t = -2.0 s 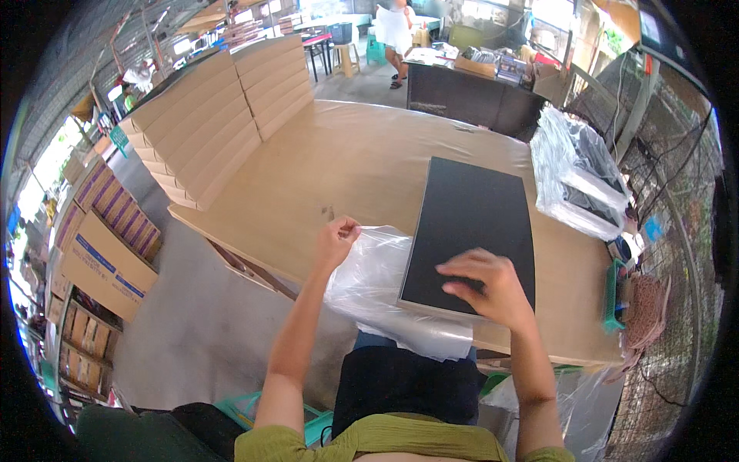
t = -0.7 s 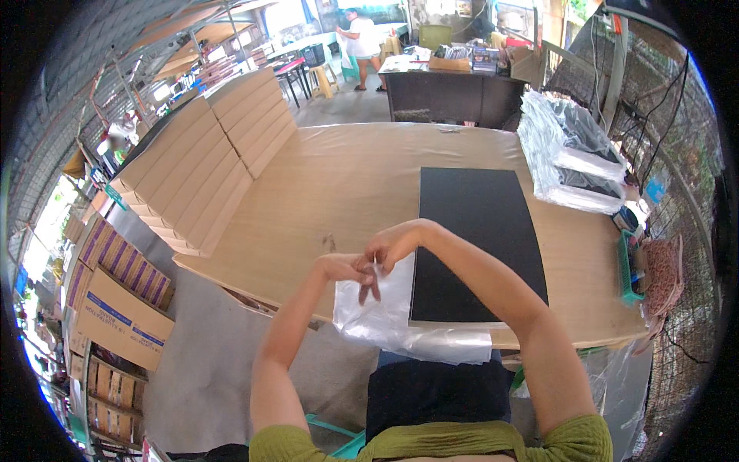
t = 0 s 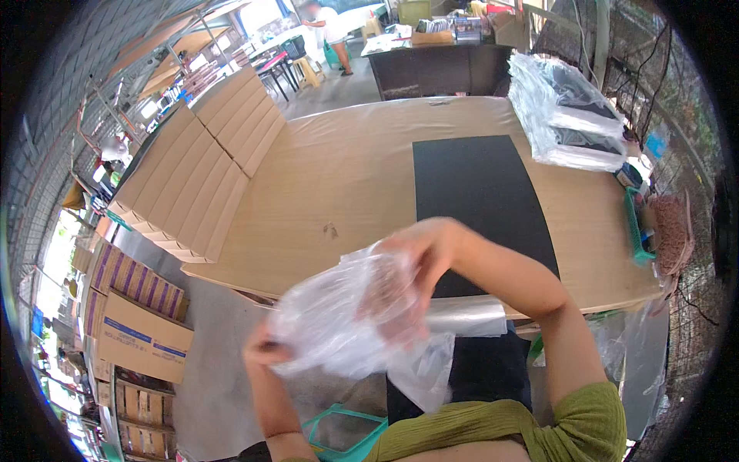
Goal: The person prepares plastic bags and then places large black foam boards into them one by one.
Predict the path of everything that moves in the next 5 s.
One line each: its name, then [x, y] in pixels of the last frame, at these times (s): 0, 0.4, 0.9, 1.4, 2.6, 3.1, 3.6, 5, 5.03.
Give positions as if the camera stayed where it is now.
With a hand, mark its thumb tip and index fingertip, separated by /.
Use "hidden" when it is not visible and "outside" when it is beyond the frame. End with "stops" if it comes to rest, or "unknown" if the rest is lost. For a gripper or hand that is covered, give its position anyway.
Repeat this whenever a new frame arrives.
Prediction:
clear plastic bag: [346, 318] [421, 370] [513, 347] [484, 369] [474, 344] [492, 296] [486, 288] [483, 9] [483, 12]
black and white board bundle: [479, 206] [479, 206] [479, 206] [479, 206] [479, 206] [479, 206] [477, 206] [473, 97] [473, 96]
left hand: [275, 346]/[282, 339] [346, 349]/[356, 342] [420, 366]/[429, 352] [370, 353]/[397, 352] [412, 360]/[408, 354] [426, 296]/[406, 270] [418, 289]/[408, 267] outside outside
right hand: [424, 312]/[406, 324] [554, 369]/[524, 383] [586, 349]/[564, 336] [581, 366]/[562, 351] [574, 330]/[573, 317] [561, 284]/[570, 256] [553, 285]/[554, 264] [589, 34]/[583, 28] [589, 35]/[584, 29]

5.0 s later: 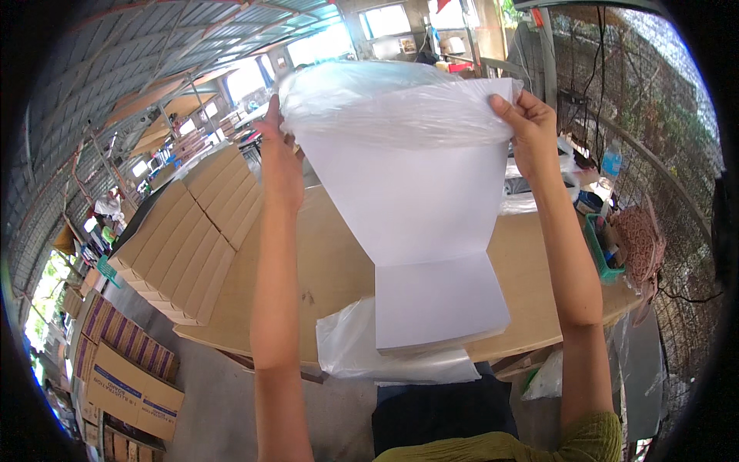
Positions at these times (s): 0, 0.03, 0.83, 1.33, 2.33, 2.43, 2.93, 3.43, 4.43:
clear plastic bag: [398, 106] [398, 109] [408, 137] [408, 137] [436, 224] [409, 289] [430, 340] [452, 334] [550, 278]
black and white board bundle: [413, 173] [413, 173] [417, 172] [418, 173] [451, 273] [423, 324] [432, 344] [449, 338] [549, 278]
left hand: [291, 116]/[280, 100] [292, 113]/[280, 96] [311, 105]/[292, 88] [332, 159]/[322, 144] [401, 336]/[358, 288] [386, 370]/[357, 333] [367, 432]/[368, 410] [411, 446]/[410, 417] [525, 356]/[539, 340]
right hand: [492, 97]/[491, 92] [493, 98]/[492, 93] [492, 75]/[491, 71] [491, 161]/[489, 155] [527, 314]/[510, 281] [514, 335]/[505, 292] [535, 412]/[518, 396] [544, 399]/[536, 395] [604, 329]/[603, 319]

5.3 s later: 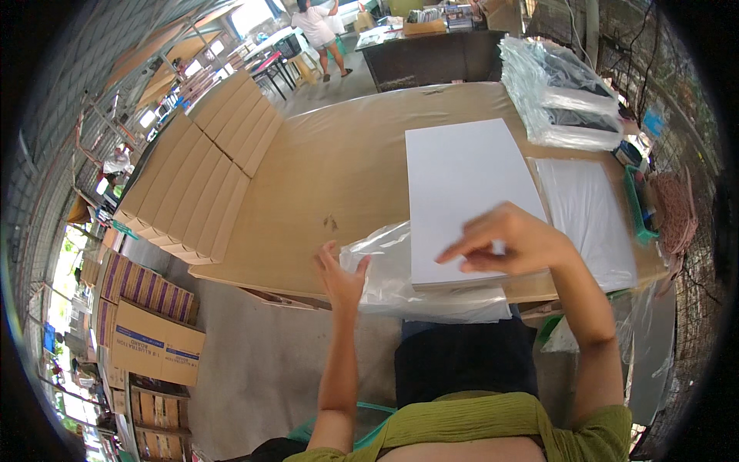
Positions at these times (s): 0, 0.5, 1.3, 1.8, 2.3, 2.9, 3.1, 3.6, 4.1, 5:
clear plastic bag: [387, 275] [386, 273] [390, 269] [376, 276] [331, 364] [512, 329] [466, 335] [480, 324] [482, 271] [488, 319]
black and white board bundle: [471, 194] [471, 194] [471, 194] [471, 194] [471, 194] [471, 194] [471, 194] [471, 194] [471, 194] [469, 241]
left hand: [362, 257]/[348, 252] [365, 234]/[357, 219] [367, 219]/[353, 219] [383, 264]/[385, 277] [258, 306]/[276, 315] [400, 302]/[417, 318] [425, 320]/[430, 338] [382, 279]/[398, 297] [406, 277]/[392, 246] [403, 316]/[394, 253]
right hand: [466, 269]/[447, 259] [393, 227]/[370, 204] [384, 208]/[378, 207] [383, 236]/[378, 232] [439, 372]/[428, 375] [549, 307]/[528, 317] [556, 347]/[541, 336] [578, 341]/[564, 345] [558, 261]/[563, 235] [579, 278]/[580, 273]

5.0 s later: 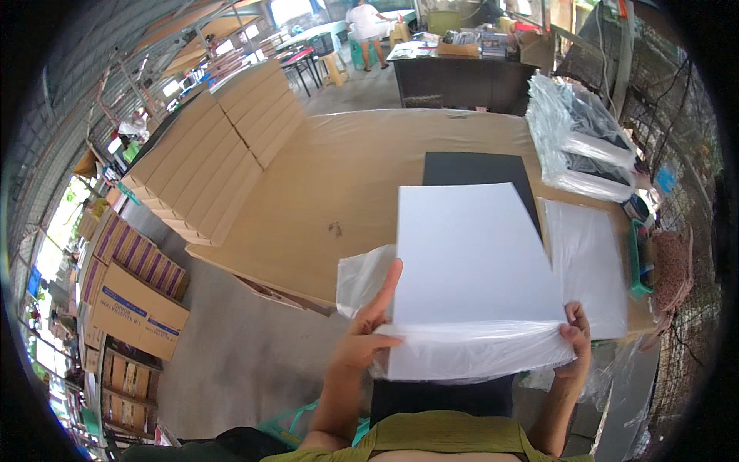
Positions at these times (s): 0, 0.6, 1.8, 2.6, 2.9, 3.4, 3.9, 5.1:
clear plastic bag: [476, 349] [524, 45] [495, 182] [466, 308] [465, 312] [484, 293] [598, 277] [585, 284]
black and white board bundle: [471, 271] [504, 131] [492, 260] [469, 313] [469, 317] [491, 294] [601, 277] [588, 284]
left hand: [396, 334]/[397, 272] [371, 34]/[347, 18] [402, 265]/[387, 226] [374, 394]/[372, 368] [378, 422]/[380, 397] [413, 397]/[419, 387] [552, 345]/[567, 333] [543, 349]/[549, 341]
right hand: [571, 323]/[571, 318] [632, 74]/[627, 63] [567, 232]/[599, 174] [534, 407]/[534, 383] [530, 423]/[528, 409] [556, 380]/[553, 379] [642, 338]/[641, 333] [617, 345]/[619, 345]

